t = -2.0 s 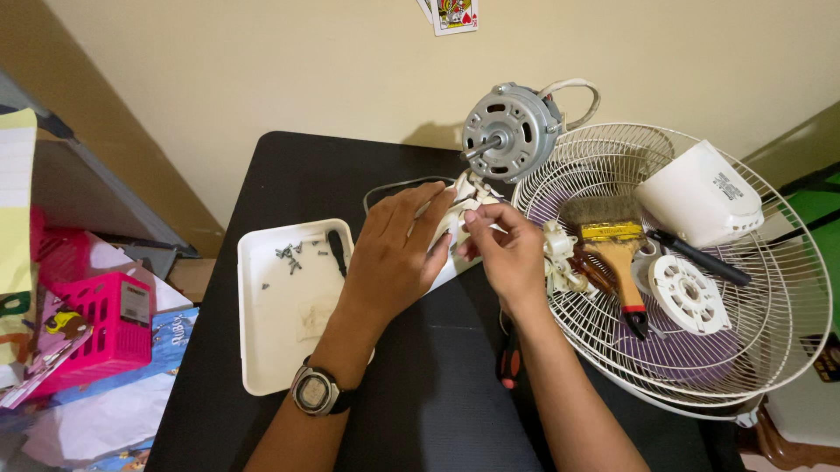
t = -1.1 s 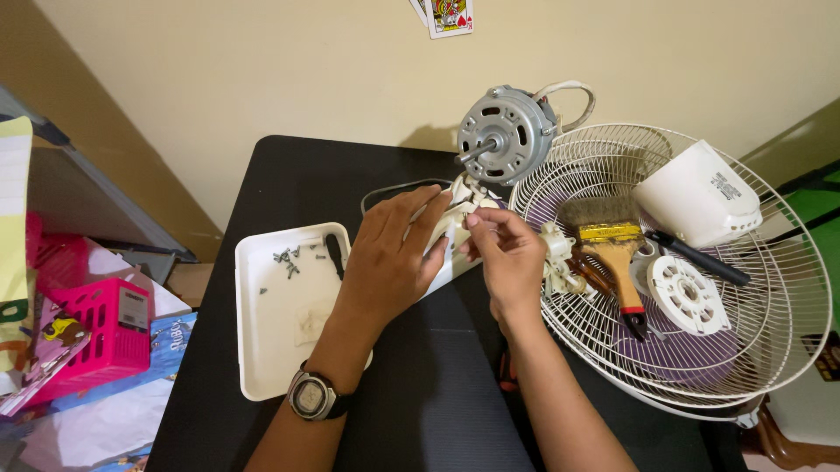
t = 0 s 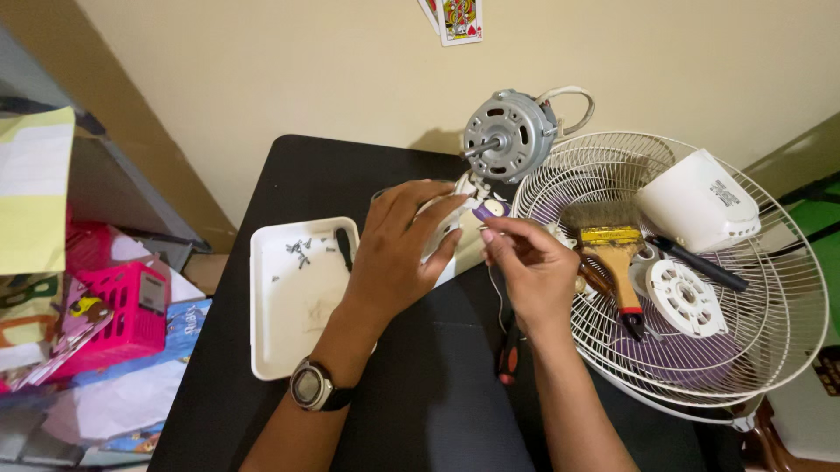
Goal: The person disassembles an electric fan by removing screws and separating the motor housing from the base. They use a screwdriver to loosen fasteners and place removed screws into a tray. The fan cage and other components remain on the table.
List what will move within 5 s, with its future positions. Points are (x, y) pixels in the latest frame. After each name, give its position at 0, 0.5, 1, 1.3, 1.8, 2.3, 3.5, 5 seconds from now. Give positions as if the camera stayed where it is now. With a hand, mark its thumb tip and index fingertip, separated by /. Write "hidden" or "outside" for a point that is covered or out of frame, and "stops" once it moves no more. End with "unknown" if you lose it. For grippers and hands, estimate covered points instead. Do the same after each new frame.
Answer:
gray metal fan motor: (508, 135) (508, 135) (508, 135) (508, 135) (508, 135) (508, 135) (508, 135) (491, 150)
white fan base with purple dial: (466, 240) (466, 240) (466, 240) (466, 240) (466, 240) (466, 240) (466, 240) (453, 255)
small metal screw: (486, 228) (489, 238) (481, 242) (411, 251) (301, 282) (300, 285) stops
left hand: (456, 235)/(460, 197) (478, 248)/(477, 232) (475, 246)/(469, 236) (407, 257)/(398, 246) (301, 286)/(294, 279) (297, 288)/(293, 285) (421, 232)/(412, 198) (447, 228)/(446, 192)
right hand: (486, 236)/(488, 222) (496, 248)/(498, 231) (488, 251)/(491, 231) (463, 255)/(461, 236) (334, 290)/(326, 275) (335, 294)/(327, 280) (484, 227)/(479, 207) (510, 190)/(545, 125)

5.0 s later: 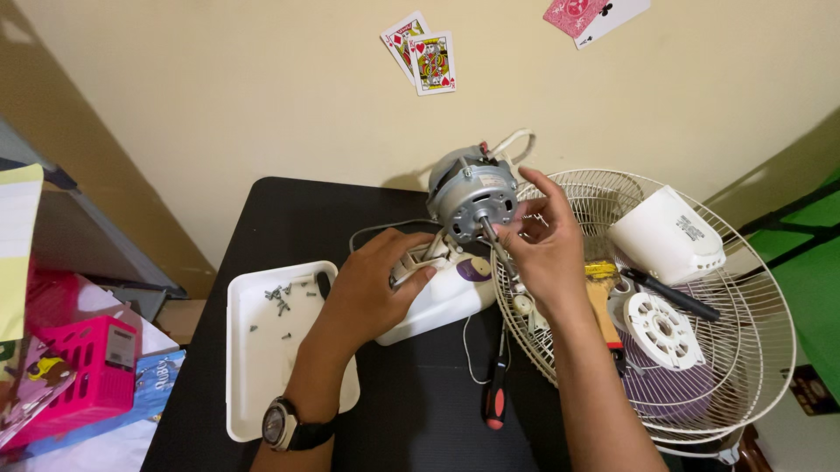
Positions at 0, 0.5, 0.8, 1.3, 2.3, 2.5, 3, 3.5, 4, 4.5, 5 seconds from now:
gray metal fan motor: (472, 194) (471, 195) (464, 196) (465, 196) (479, 199) (479, 198) (481, 203) (467, 203) (509, 179) (536, 177) (522, 207)
cream plastic neck joint: (449, 245) (449, 245) (449, 245) (449, 245) (449, 245) (449, 245) (449, 245) (449, 245) (470, 236) (487, 241) (477, 265)
left hand: (432, 271)/(431, 236) (432, 269)/(431, 235) (431, 268)/(420, 233) (430, 267)/(421, 234) (428, 270)/(420, 239) (427, 268)/(420, 239) (427, 274)/(422, 242) (427, 266)/(421, 237) (427, 273)/(422, 245) (426, 268)/(420, 241) (471, 285)/(467, 249)
right hand: (493, 232)/(522, 171) (485, 247)/(507, 183) (499, 234)/(496, 202) (496, 224)/(486, 210) (510, 214)/(495, 204) (510, 216)/(496, 205) (509, 214)/(494, 209) (505, 219)/(491, 201) (541, 200)/(523, 194) (556, 209)/(544, 205) (532, 243)/(523, 243)

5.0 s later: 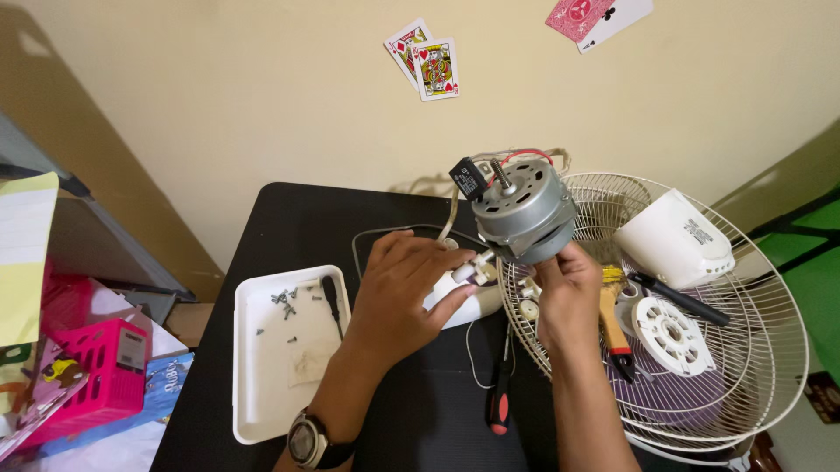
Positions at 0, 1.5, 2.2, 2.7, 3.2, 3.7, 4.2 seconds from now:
gray metal fan motor: (524, 210) (523, 220) (530, 220) (523, 224) (502, 242) (474, 248) (449, 247)
cream plastic neck joint: (478, 269) (470, 275) (442, 265) (432, 270) (426, 254) (431, 254) (422, 258)
left hand: (473, 288)/(468, 253) (460, 285)/(455, 271) (434, 269)/(437, 253) (428, 271)/(434, 259) (417, 255)/(415, 241) (429, 252)/(420, 233) (412, 248)/(411, 234)
right hand: (534, 246)/(525, 246) (534, 254)/(524, 259) (543, 253)/(531, 264) (539, 259)/(528, 263) (526, 262)/(517, 274) (502, 255)/(506, 267) (476, 248)/(482, 263)

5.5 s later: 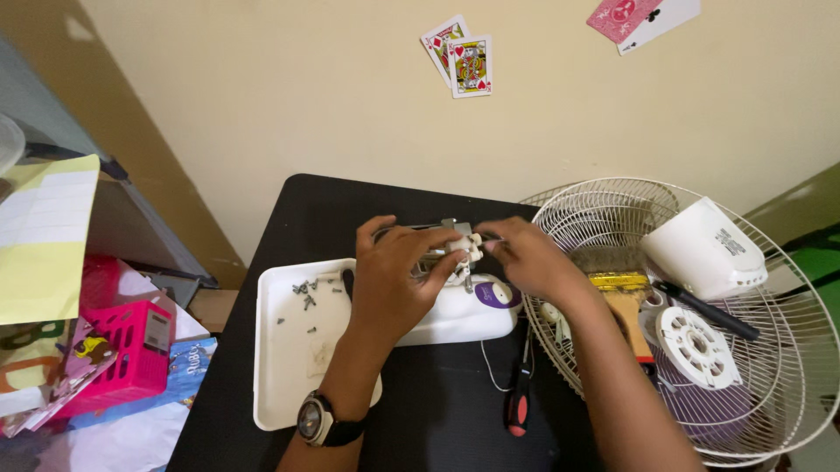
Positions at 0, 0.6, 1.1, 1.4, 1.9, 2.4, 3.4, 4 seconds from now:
cream plastic neck joint: (463, 250) (472, 255) (465, 257) stops
left hand: (466, 257)/(456, 237) (476, 266)/(463, 249) (466, 256)/(462, 244) (461, 254)/(457, 242) (454, 258)/(453, 248) (452, 261)/(453, 252) (443, 270)/(439, 256) (442, 275)/(441, 254)
right hand: (487, 246)/(479, 228) (491, 259)/(485, 238) (480, 262)/(480, 240) (482, 261)/(473, 245) (478, 270)/(471, 253) (475, 272)/(470, 259) (472, 270)/(469, 257) (474, 264)/(457, 236)

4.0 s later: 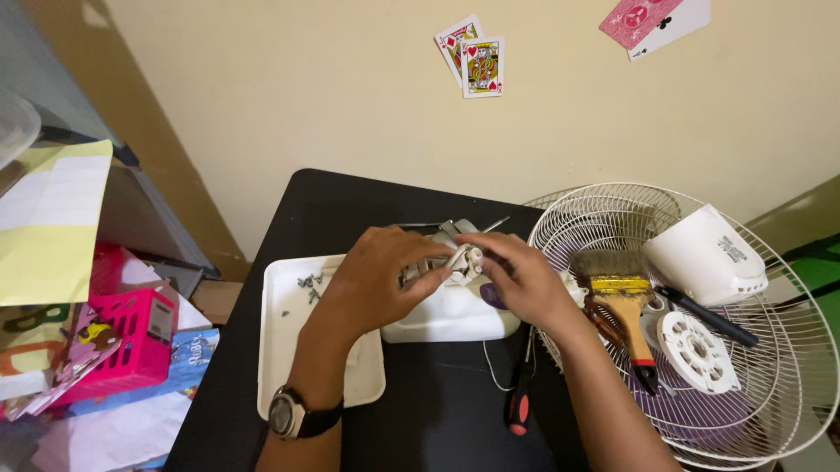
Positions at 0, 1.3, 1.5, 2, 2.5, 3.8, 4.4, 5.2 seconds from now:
left hand: (449, 274)/(449, 253) (448, 285)/(447, 251) (447, 287)/(446, 255) (447, 288)/(446, 255) (415, 287)/(415, 248) (287, 289)/(283, 259) (291, 288)/(292, 271) (313, 294)/(311, 280)
right hand: (480, 264)/(464, 236) (490, 255)/(484, 243) (492, 258)/(484, 246) (488, 252)/(479, 240) (496, 263)/(493, 241) (332, 292)/(321, 271) (352, 316)/(338, 291) (363, 316)/(355, 309)

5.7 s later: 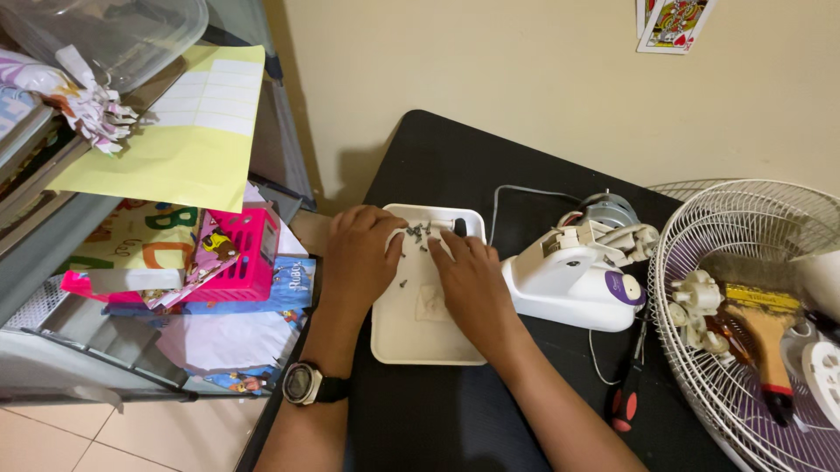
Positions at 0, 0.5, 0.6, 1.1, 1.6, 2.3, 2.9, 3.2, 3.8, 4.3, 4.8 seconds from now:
white plastic gearbox cover: (698, 294) (698, 294) (698, 294) (698, 294) (698, 294) (702, 296) (722, 276) (733, 278) stops
metal shaft with plastic gear: hidden hidden hidden hidden hidden hidden hidden (695, 322) (737, 316) (778, 310) (809, 337)
left hand: (399, 236)/(403, 225) (431, 290)/(424, 278) (427, 275)/(420, 264) (469, 269)/(476, 228) (661, 361)/(675, 344) (723, 314)/(751, 285) (709, 317)/(727, 300) (696, 350)/(684, 322) (685, 337)/(679, 322) (759, 314)/(737, 303) (794, 338)/(775, 326)
right hand: (454, 276)/(433, 238) (475, 328)/(462, 294) (476, 330)/(467, 297) (529, 344)/(523, 324) (789, 377)/(782, 351) (820, 368)/(817, 343) (715, 369)/(716, 326) (707, 357)/(717, 337) (724, 361)/(735, 352) outside outside/(838, 344)

